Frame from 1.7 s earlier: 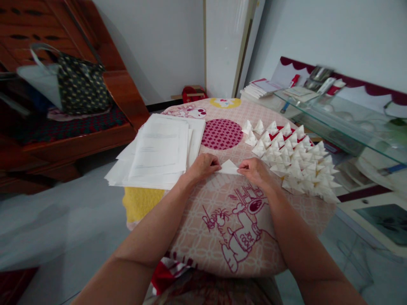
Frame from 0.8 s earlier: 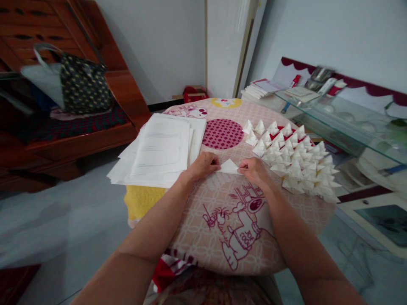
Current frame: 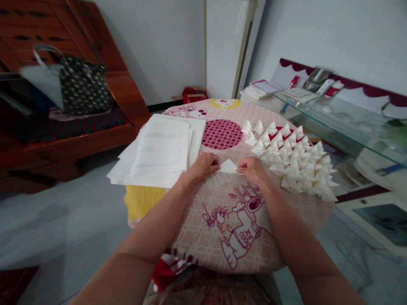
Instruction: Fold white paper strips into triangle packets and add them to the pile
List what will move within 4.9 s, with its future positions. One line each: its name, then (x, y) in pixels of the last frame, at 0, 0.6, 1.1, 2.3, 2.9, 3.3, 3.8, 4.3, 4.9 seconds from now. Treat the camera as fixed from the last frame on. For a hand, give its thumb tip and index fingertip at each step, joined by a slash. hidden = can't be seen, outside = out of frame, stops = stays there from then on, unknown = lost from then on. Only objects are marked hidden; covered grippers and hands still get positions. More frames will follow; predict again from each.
folded white paper: (228, 168) (232, 167) (229, 164) (229, 165) (227, 167) (227, 166) (231, 162) (232, 159) (233, 158)
left hand: (217, 168)/(216, 169) (218, 170)/(232, 173) (216, 171)/(231, 174) (224, 170)/(229, 168) (210, 171)/(224, 166) (220, 169)/(225, 161) (226, 164)/(229, 153) (231, 158)/(223, 163) (228, 156)/(227, 152)
right hand: (238, 170)/(238, 172) (241, 168)/(239, 168) (231, 171)/(230, 172) (233, 171)/(231, 171) (233, 172)/(232, 172) (233, 172)/(232, 172) (234, 164)/(236, 165) (231, 161)/(230, 160) (238, 156)/(239, 159)

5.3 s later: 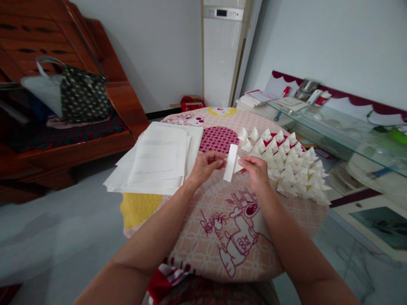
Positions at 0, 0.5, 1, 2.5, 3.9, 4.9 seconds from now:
folded white paper: (233, 164) (231, 169) (229, 168) (226, 173) (227, 173) (226, 178)
left hand: (225, 162)/(226, 158) (230, 165)/(227, 164) (228, 166)/(226, 162) (228, 168)/(226, 170) (232, 178)/(230, 166) (228, 172)/(225, 173)
right hand: (238, 160)/(239, 162) (234, 165)/(235, 167) (234, 164)/(235, 166) (231, 173)/(228, 166) (233, 169)/(231, 172) (231, 170)/(234, 176)

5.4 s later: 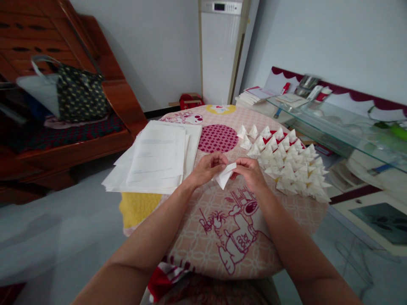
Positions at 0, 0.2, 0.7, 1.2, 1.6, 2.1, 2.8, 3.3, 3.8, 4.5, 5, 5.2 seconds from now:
folded white paper: (225, 175) (226, 174) (225, 175) (224, 176) (223, 177) (223, 178) (228, 158) (224, 167) (227, 169) (229, 174) stops
left hand: (229, 167)/(226, 165) (229, 167)/(225, 164) (229, 168)/(224, 163) (227, 167)/(224, 162) (227, 167)/(224, 162) (229, 167)/(227, 162) (217, 164)/(216, 158) (226, 164)/(222, 165) (232, 174)/(227, 165) (231, 169)/(226, 169) (232, 167)/(226, 164) (232, 167)/(226, 163)
right hand: (231, 168)/(231, 171) (230, 168)/(230, 170) (230, 168)/(230, 170) (233, 165)/(231, 169) (236, 159)/(232, 170) (233, 165)/(236, 170) (244, 154)/(242, 161) (234, 163)/(229, 155) (233, 166)/(231, 169) stops

